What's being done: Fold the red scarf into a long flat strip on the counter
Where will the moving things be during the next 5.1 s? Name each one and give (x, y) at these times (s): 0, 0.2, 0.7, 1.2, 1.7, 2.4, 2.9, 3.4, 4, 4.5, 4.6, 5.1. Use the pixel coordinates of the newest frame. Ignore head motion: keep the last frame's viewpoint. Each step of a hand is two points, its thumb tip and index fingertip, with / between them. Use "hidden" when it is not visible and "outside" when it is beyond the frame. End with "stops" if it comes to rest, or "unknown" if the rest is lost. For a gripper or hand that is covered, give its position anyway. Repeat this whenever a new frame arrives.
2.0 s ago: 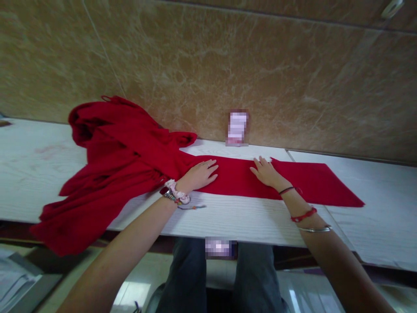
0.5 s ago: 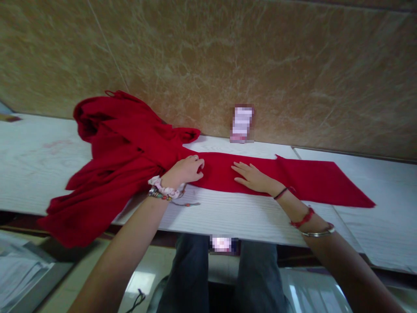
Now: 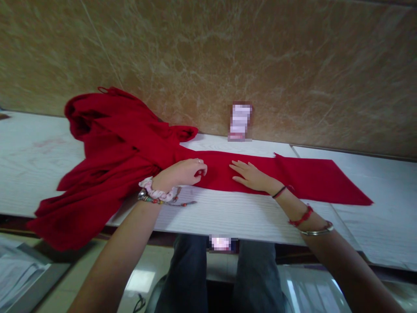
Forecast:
left hand: (199, 175)/(203, 178) (190, 176)/(195, 177) (173, 175)/(182, 177) (178, 181)/(185, 180) (175, 174)/(180, 176) (177, 178)/(185, 178) (176, 176)/(185, 178) (174, 179)/(183, 176) (178, 180)/(182, 180) (179, 181)/(182, 181) stops

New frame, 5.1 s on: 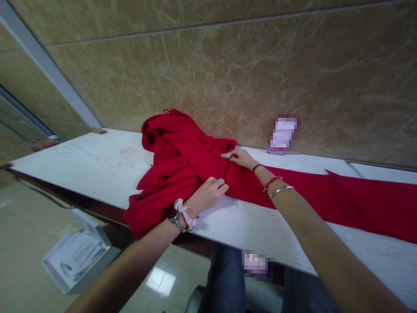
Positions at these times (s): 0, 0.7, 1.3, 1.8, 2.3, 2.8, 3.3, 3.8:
left hand: (223, 191)/(225, 191) (224, 194)/(229, 192) (223, 194)/(230, 188) (221, 193)/(228, 181) (221, 188)/(223, 188) (220, 183)/(222, 185) (238, 187)/(240, 187) (237, 187)/(237, 189)
right hand: (230, 160)/(226, 161) (231, 159)/(228, 161) (232, 163)/(231, 155) (239, 166)/(236, 157) (247, 199)/(241, 187) (251, 194)/(246, 191) (251, 195)/(249, 190) (252, 192)/(252, 192)

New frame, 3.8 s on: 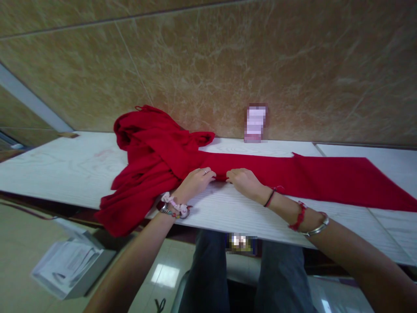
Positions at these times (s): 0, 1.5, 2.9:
left hand: (212, 178)/(213, 180) (208, 181)/(214, 178) (211, 165)/(215, 157)
right hand: (227, 181)/(228, 181) (224, 191)/(218, 190) (225, 191)/(218, 193)

